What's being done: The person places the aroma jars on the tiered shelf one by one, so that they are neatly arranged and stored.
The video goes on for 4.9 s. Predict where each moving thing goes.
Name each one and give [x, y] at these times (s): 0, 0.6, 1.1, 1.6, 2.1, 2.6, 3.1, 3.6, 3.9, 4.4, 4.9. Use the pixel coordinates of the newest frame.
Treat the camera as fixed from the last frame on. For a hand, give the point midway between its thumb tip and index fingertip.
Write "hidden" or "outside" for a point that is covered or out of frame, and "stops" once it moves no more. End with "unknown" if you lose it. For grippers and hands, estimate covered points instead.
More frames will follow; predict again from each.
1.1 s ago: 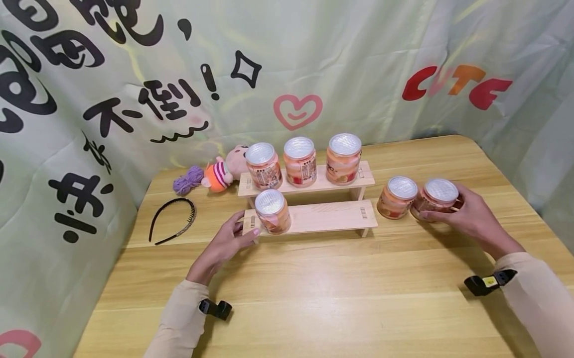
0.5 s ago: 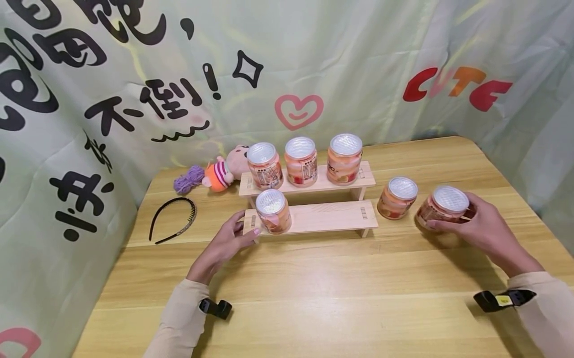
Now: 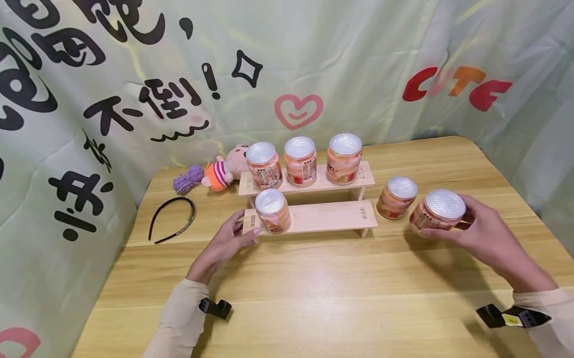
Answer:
peach aroma jar with silver lid: [438, 214] [383, 220] [341, 218] [317, 214] [310, 207] stops
right hand: [441, 216] [383, 222] [343, 223] [319, 218] [313, 211] [320, 213] [361, 220] [400, 222] [416, 217] [416, 205] [399, 200]

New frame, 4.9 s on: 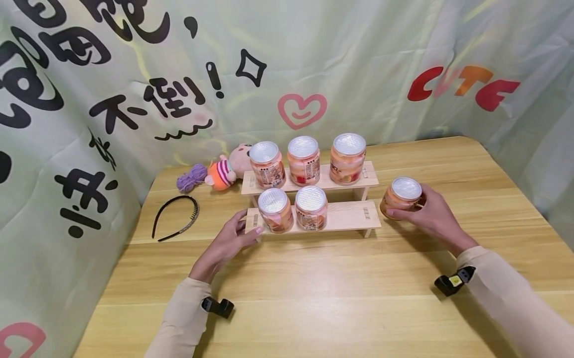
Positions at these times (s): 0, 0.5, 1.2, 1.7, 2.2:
peach aroma jar with silver lid: [400, 198] [407, 198] [393, 204] [366, 208] [351, 205]
right hand: [402, 200] [408, 200] [394, 208] [365, 212] [353, 209]

